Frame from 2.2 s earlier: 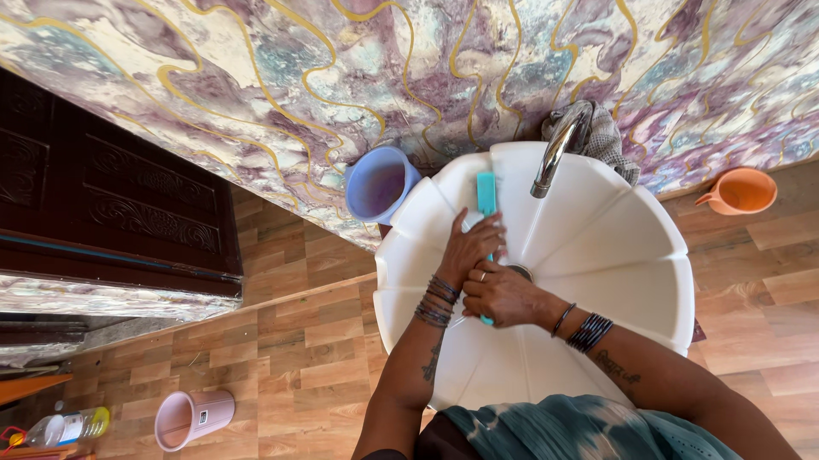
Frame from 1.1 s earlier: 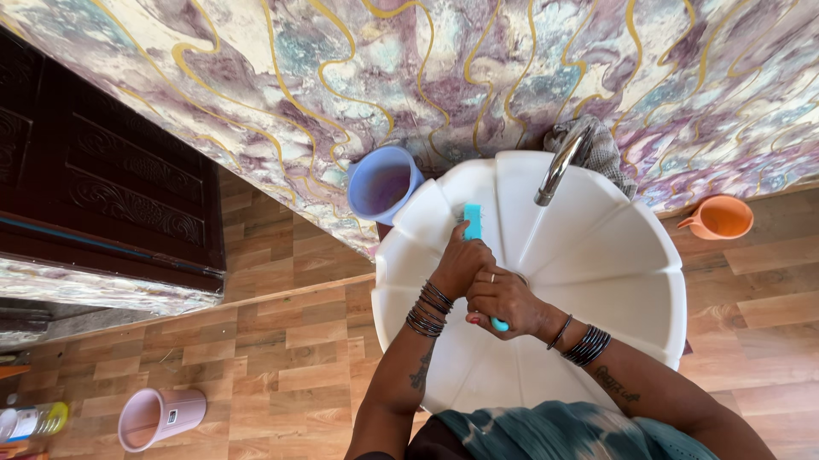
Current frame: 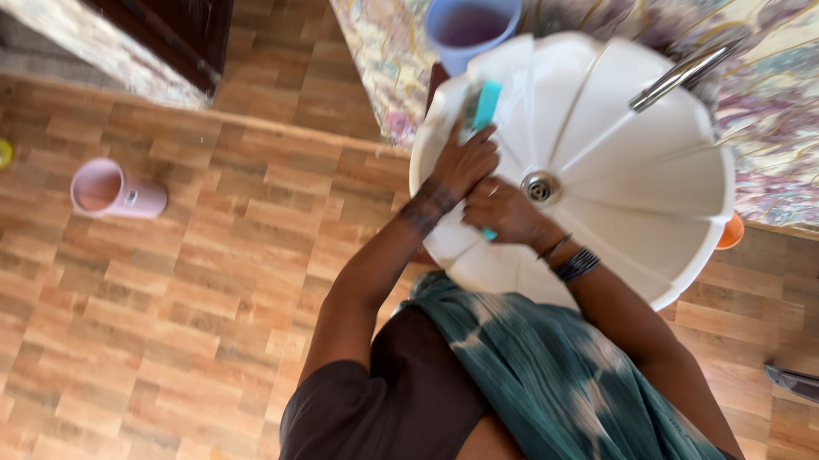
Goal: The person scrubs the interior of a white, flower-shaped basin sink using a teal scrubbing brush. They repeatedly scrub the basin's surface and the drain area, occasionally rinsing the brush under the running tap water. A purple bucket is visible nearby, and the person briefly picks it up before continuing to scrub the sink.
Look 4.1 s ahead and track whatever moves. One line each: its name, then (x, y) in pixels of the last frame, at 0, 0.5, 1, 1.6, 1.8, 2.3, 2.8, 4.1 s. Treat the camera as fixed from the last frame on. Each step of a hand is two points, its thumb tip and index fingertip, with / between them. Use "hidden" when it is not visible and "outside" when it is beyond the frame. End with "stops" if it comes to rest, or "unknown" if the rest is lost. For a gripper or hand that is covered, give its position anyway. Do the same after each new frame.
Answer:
teal scrubbing brush: (484, 153) (478, 220) (493, 159) (474, 209) (474, 211) (487, 212) (552, 278) (532, 314)
small purple plastic bucket: (471, 26) (471, 26) (471, 26) (471, 26) (471, 26) (471, 26) (471, 26) (509, 124)
left hand: (488, 173)/(485, 175) (483, 221)/(485, 219) (495, 161)/(497, 157) (484, 213)/(486, 215) (481, 215)/(484, 217) (494, 227)/(509, 214) (419, 45)/(410, 58) (459, 126)/(463, 83)
right hand: (473, 226)/(468, 219) (456, 286)/(468, 272) (479, 233)/(484, 223) (450, 274)/(457, 260) (450, 268)/(462, 263) (456, 277)/(463, 256) (530, 343)/(542, 330) (486, 382)/(516, 370)

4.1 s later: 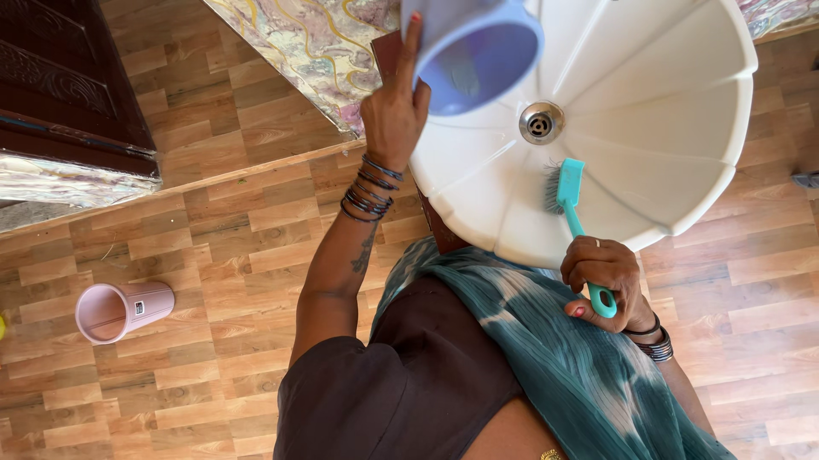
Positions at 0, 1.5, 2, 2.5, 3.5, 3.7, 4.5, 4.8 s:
teal scrubbing brush: (578, 233) (477, 192) (526, 216) (471, 184) (572, 234) (608, 190) (563, 132) (653, 162)
small purple plastic bucket: (471, 51) outside outside outside outside stops
left hand: (419, 78)/(406, 28) (338, 25)/(341, 22) (366, 20)/(338, 23) (326, 19)/(326, 20) (552, 246)/(582, 222) (582, 206)/(590, 201) (567, 142)/(563, 134) (644, 178)/(648, 153)
right hand: (563, 318)/(585, 293) (485, 258)/(489, 248) (506, 282)/(509, 271) (459, 258)/(467, 250) (572, 301)/(576, 289) (593, 214)/(595, 210) (587, 157)/(586, 149) (656, 212)/(652, 201)

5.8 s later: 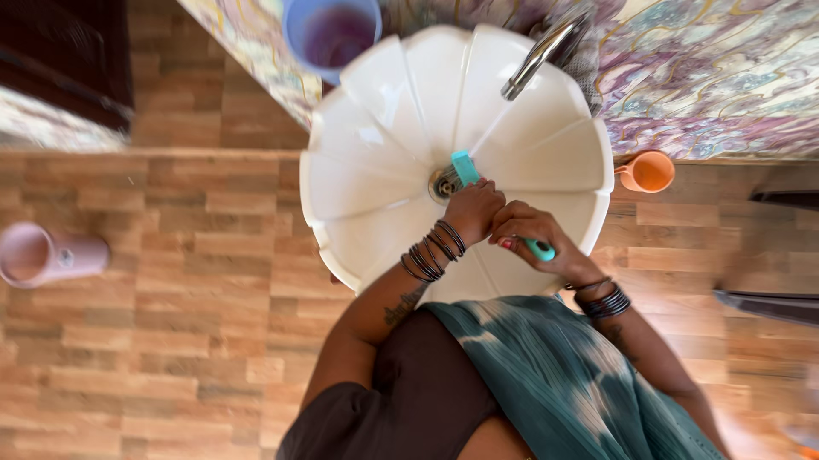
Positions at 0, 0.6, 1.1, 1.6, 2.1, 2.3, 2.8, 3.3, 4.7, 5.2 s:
teal scrubbing brush: (496, 207) (503, 206) (490, 221) (471, 194) (456, 150) (453, 199) (440, 175) (419, 123) (458, 154) (454, 130)
left hand: (497, 216)/(491, 209) (498, 210)/(505, 198) (475, 228)/(486, 217) (463, 196)/(473, 189) (449, 149)/(463, 130) (480, 175)/(485, 171) (403, 172)/(426, 141) (411, 146)/(425, 106) (461, 166)/(471, 150) (460, 134)/(466, 121)
right hand: (503, 245)/(494, 242) (506, 254)/(505, 242) (487, 273)/(497, 266) (462, 242)/(461, 229) (449, 208)/(451, 201) (454, 249)/(455, 242) (425, 212)/(436, 205) (410, 186)/(415, 178) (431, 192)/(448, 183) (430, 179)/(444, 170)

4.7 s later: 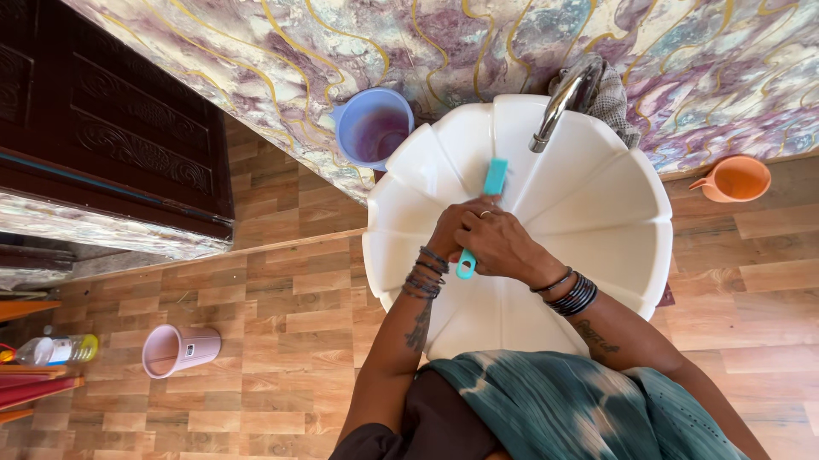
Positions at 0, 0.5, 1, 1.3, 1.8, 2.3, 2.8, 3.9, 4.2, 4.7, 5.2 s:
teal scrubbing brush: (482, 216) (474, 196) (475, 208) (488, 218) (483, 216) (476, 217) (494, 235) (491, 233) (490, 207) (483, 213) (505, 244)
left hand: (489, 225)/(497, 210) (483, 197)/(486, 186) (481, 210)/(486, 196) (492, 223)/(498, 213) (487, 222)/(494, 205) (485, 218)/(491, 206) (500, 236)/(515, 223) (490, 234)/(508, 218) (494, 219)/(508, 201) (488, 216)/(500, 202) (514, 245)/(525, 235)
right hand: (460, 254)/(475, 244) (458, 244)/(468, 234) (455, 247)/(463, 239) (459, 249)/(469, 242) (462, 248)/(469, 242) (457, 255)/(462, 246) (453, 255)/(466, 250) (458, 250)/(464, 244) (476, 242)/(471, 236) (474, 238)/(468, 229) (491, 244)/(497, 235)

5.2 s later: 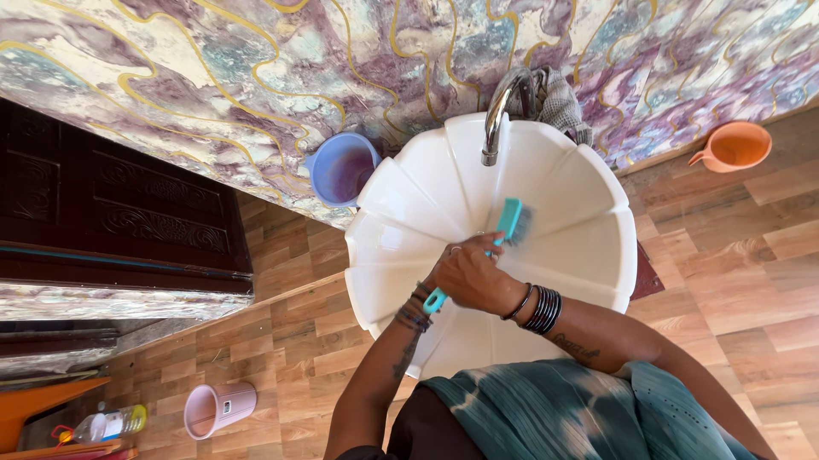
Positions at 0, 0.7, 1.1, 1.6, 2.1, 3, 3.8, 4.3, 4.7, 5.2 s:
teal scrubbing brush: (479, 257) (422, 265) (425, 283) (413, 293) (404, 306) (429, 301) (429, 310) (434, 304) (429, 299) (439, 320)
left hand: (490, 257)/(500, 245) (425, 268)/(430, 255) (431, 286)/(432, 264) (421, 291)/(420, 277) (413, 303)/(408, 294) (442, 312)/(434, 295) (441, 325)/(431, 321) (452, 315)/(438, 315) (452, 314)/(448, 301) (463, 332)/(459, 307)
right hand: (461, 258)/(466, 249) (429, 295)/(421, 290) (408, 326)/(419, 303) (414, 341)/(414, 310) (417, 359)/(410, 326) (416, 349)/(425, 317) (435, 342)/(426, 322) (424, 343)/(420, 314) (415, 324)/(405, 294) (428, 348)/(400, 312)

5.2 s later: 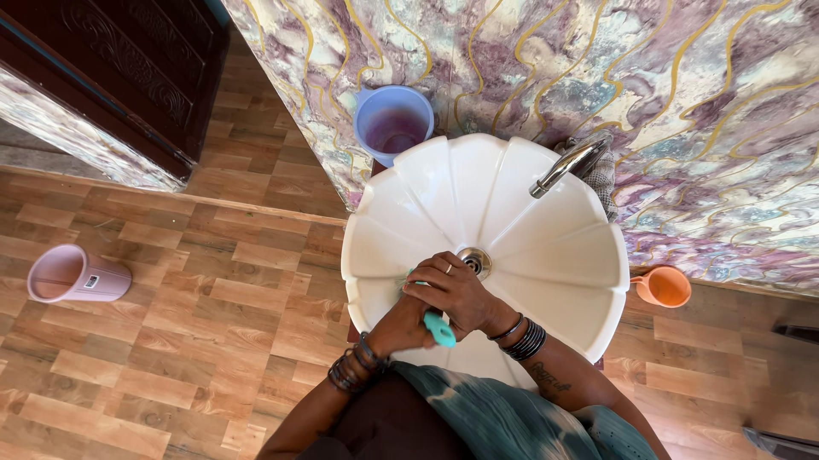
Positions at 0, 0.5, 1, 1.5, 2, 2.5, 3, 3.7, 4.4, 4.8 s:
teal scrubbing brush: (430, 310) (435, 291) (437, 332) (465, 321) (459, 302) (476, 303) (495, 310) (493, 309) (498, 315) (528, 339)
left hand: (440, 332)/(444, 307) (451, 304)/(452, 272) (453, 350)/(458, 331) (470, 353)/(479, 335) (470, 331)/(482, 310) (499, 322)/(495, 312) (493, 332)/(506, 317) (495, 338)/(515, 316) (501, 350)/(521, 340) (520, 354)/(543, 340)
right hand: (420, 333)/(406, 287) (415, 312)/(413, 276) (427, 379)/(419, 372) (460, 344)/(452, 333) (439, 317)/(437, 312) (462, 324)/(463, 322) (453, 338)/(452, 324) (444, 330)/(451, 321) (448, 343)/(455, 330) (462, 357)/(473, 351)

